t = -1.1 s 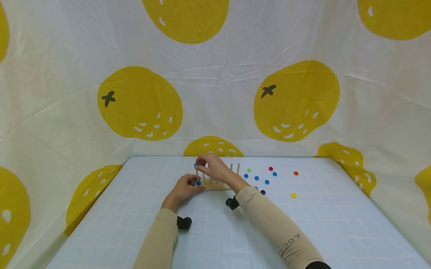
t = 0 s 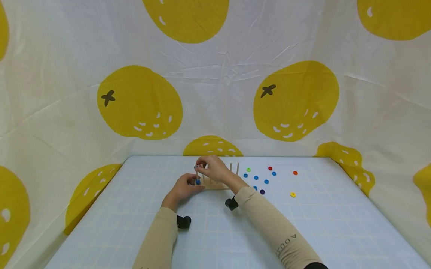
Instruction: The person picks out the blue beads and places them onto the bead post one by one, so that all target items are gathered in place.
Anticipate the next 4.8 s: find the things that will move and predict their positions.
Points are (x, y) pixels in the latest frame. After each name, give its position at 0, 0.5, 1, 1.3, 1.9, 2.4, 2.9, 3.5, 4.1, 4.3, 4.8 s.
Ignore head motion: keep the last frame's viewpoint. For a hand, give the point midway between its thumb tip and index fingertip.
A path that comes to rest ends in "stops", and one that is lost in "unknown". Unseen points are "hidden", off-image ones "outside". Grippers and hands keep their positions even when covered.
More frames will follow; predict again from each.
blue bead: (196, 167) (198, 180) stops
right hand: (194, 169) (196, 164) (213, 165) (228, 165) (259, 165) (273, 168) (278, 173) (275, 176) (275, 176) (275, 176) (275, 172)

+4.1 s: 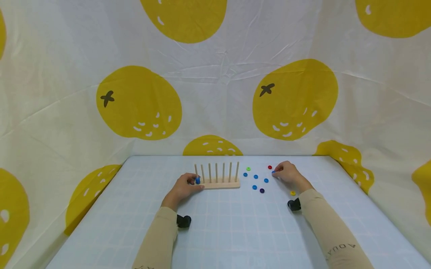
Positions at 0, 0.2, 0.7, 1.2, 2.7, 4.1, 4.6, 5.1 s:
blue bead: (273, 173) (273, 173) (273, 170) (270, 164) (231, 159) (197, 162) (196, 164) (196, 166)
right hand: (275, 175) (275, 175) (274, 171) (270, 166) (229, 162) (195, 165) stops

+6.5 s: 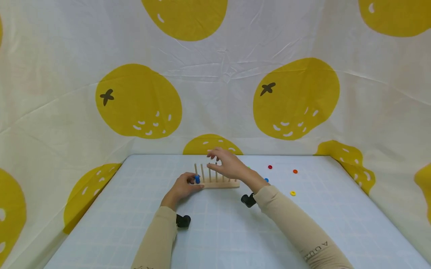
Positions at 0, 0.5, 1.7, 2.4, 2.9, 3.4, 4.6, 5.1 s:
blue bead: (267, 180) (267, 180) (267, 180) (266, 180) (265, 179) (259, 173) (239, 167) (230, 165)
right hand: (206, 164) (232, 166) (267, 178) (267, 183) (265, 183) (259, 175) (238, 170) (229, 168)

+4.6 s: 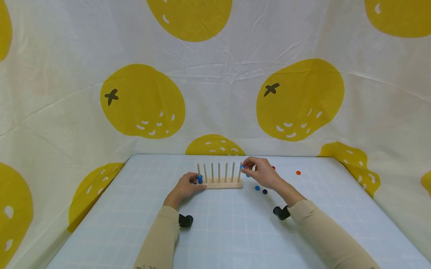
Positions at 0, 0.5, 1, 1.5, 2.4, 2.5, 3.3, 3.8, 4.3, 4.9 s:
blue bead: (242, 167) (233, 165) (223, 163) (209, 161) (198, 162) (198, 163) (198, 166) (200, 175) stops
right hand: (241, 170) (232, 168) (221, 166) (207, 165) (196, 165) (196, 166) (196, 168) (201, 163) (223, 164) (248, 168)

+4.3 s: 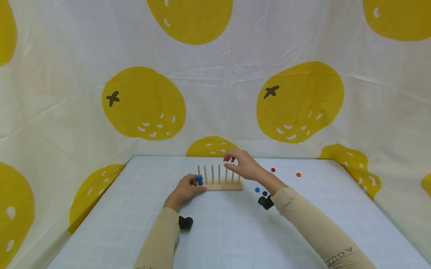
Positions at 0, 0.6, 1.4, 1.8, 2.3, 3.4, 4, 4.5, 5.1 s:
blue bead: (258, 179) (258, 179) (258, 179) (259, 179) (258, 179) (249, 173) (239, 169) (229, 167) (212, 165)
right hand: (223, 165) (248, 169) (260, 180) (259, 181) (259, 182) (248, 175) (237, 173) (227, 171) (210, 168)

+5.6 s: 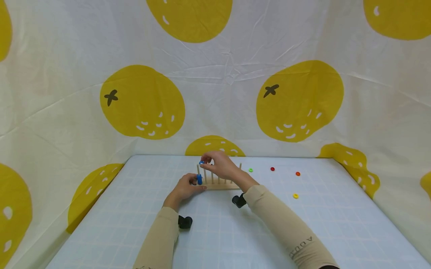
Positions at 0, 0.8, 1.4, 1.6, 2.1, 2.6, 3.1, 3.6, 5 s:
blue bead: (202, 162) (197, 165) (198, 167) (198, 167) (199, 174) stops
right hand: (199, 166) (195, 167) (196, 169) (196, 169) (196, 169) (203, 164) (223, 163) (244, 166) (258, 191)

